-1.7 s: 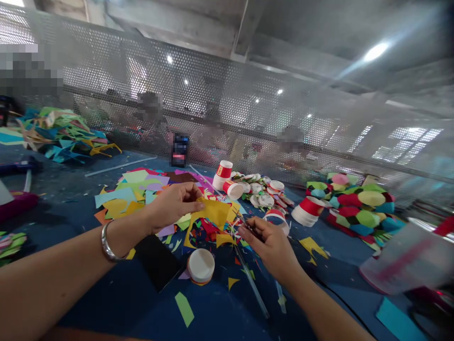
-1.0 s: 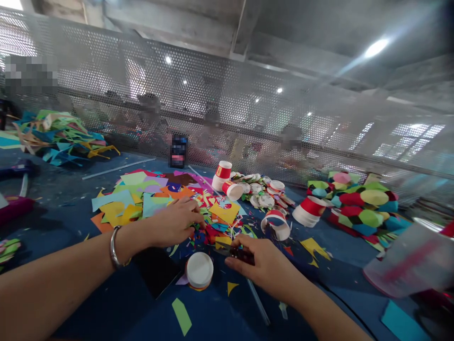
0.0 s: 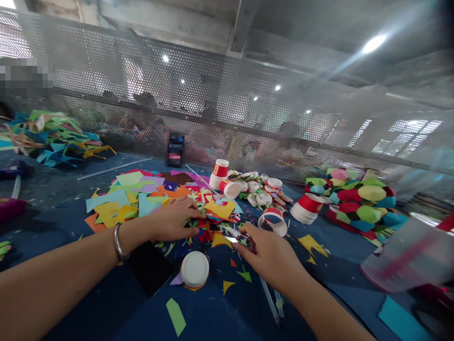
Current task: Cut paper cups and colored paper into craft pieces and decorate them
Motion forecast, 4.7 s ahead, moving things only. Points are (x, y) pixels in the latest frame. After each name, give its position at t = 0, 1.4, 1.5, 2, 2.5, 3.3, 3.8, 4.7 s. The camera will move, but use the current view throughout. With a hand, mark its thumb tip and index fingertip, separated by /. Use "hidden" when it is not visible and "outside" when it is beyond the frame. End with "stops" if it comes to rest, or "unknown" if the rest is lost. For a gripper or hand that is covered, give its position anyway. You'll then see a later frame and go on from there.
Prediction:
yellow paper piece: (172, 200) (172, 200) (172, 200) (172, 200) (172, 200) (172, 200) (172, 203) (195, 209)
left hand: (200, 233)/(208, 221) (191, 234)/(202, 242) (191, 235)/(205, 242) (194, 232)/(212, 236) (212, 240)/(214, 239) (204, 222)/(203, 220) (172, 208)/(174, 198) (202, 207)/(199, 203)

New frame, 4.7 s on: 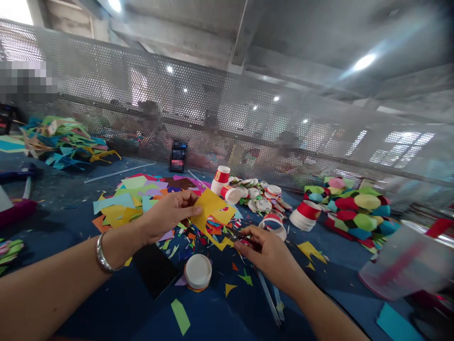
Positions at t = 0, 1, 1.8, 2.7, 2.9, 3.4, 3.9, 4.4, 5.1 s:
small thread-snip scissors: (243, 240) (238, 231) (237, 232) (238, 235) (237, 233) (237, 234) (236, 237) stops
yellow paper piece: (208, 208) (210, 208) (209, 210) (212, 220) (215, 226) (217, 231) (219, 240) (222, 245) (224, 250)
left hand: (207, 211)/(203, 207) (219, 218)/(221, 218) (221, 218)/(222, 219) (227, 225)/(229, 226) (228, 229)/(227, 227) (229, 228)/(228, 230) (232, 236)/(232, 239) (234, 244)/(232, 248) (236, 248)/(235, 254)
right hand: (237, 242)/(238, 239) (239, 227)/(237, 239) (239, 229)/(235, 243) (238, 230)/(237, 249) (237, 232)/(242, 252) (236, 234)/(246, 252) (235, 235)/(246, 253) (234, 236)/(241, 256) (233, 236)/(237, 258)

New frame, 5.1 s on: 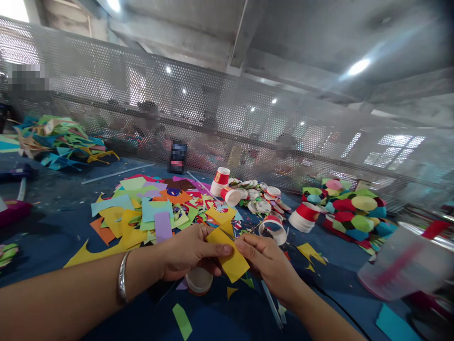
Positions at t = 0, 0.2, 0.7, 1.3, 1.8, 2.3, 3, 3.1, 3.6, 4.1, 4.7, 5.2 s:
small thread-snip scissors: (236, 239) (235, 238) (239, 240) (229, 257) (233, 264) (233, 264) (233, 264) (233, 264) (233, 264) (233, 264) (233, 264) hidden
yellow paper piece: (228, 254) (230, 256) (229, 258) (213, 222) (218, 232) (218, 236) (227, 246) (225, 249) (224, 247) (226, 241) (225, 242) (223, 252)
left hand: (238, 251)/(238, 257) (240, 253)/(238, 258) (240, 257)/(234, 259) (220, 225)/(213, 218) (226, 235)/(218, 220) (223, 246)/(220, 235) (224, 269)/(236, 251) (224, 272)/(238, 245) (228, 254)/(227, 233) (228, 241)/(223, 227) (226, 242)/(226, 228) (229, 239)/(224, 246)
right hand: (235, 238)/(238, 261) (234, 238)/(238, 260) (237, 234)/(246, 254) (227, 260)/(236, 262) (237, 251)/(230, 240) (235, 252)/(228, 249) (233, 254)/(225, 252) (231, 253)/(225, 247) (235, 247)/(232, 249) (238, 242)/(234, 246) (237, 242)/(236, 257) (233, 250)/(235, 261)

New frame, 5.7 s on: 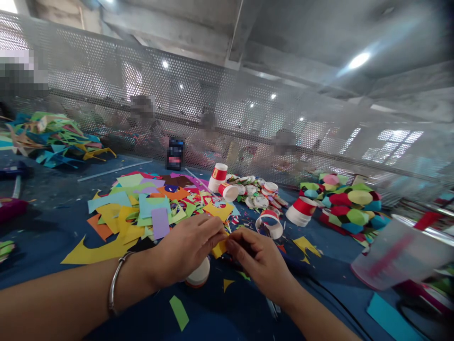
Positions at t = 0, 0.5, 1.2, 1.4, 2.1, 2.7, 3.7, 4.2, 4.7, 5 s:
small thread-snip scissors: hidden hidden hidden hidden (220, 251) (232, 248) (231, 234) (229, 234) stops
yellow paper piece: (220, 247) (223, 244) (228, 239) (223, 240) (214, 221) (204, 207) (211, 227) stops
left hand: (224, 233)/(220, 242) (226, 253)/(230, 261) (229, 243)/(227, 232) (222, 250)/(217, 243) (214, 228)/(210, 223) (209, 210)/(202, 211) (218, 228)/(214, 231) stops
right hand: (226, 243)/(228, 252) (216, 269)/(223, 266) (223, 253)/(216, 263) (221, 255)/(221, 265) (227, 248)/(228, 258) (233, 257)/(233, 258) (230, 238)/(229, 237) (229, 241)/(228, 239) stops

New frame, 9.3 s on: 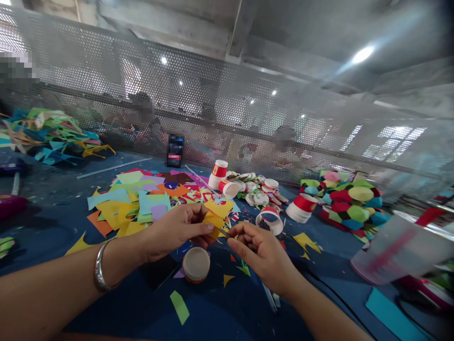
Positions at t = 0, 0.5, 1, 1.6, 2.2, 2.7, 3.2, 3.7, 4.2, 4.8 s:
small thread-snip scissors: (228, 233) (228, 233) (228, 233) (228, 233) (228, 233) (229, 234) (232, 231) (239, 236) (239, 236) (240, 233)
yellow paper piece: (214, 224) (213, 224) (213, 225) (214, 224) (214, 225) (213, 224) (208, 215) (221, 240) stops
left hand: (218, 227)/(214, 226) (219, 227)/(215, 226) (220, 228)/(214, 226) (219, 229)/(214, 227) (218, 227)/(213, 225) (218, 232)/(215, 226) (213, 219)/(211, 219) (223, 247)/(225, 246) (222, 246)/(220, 240) (222, 240)/(230, 235)

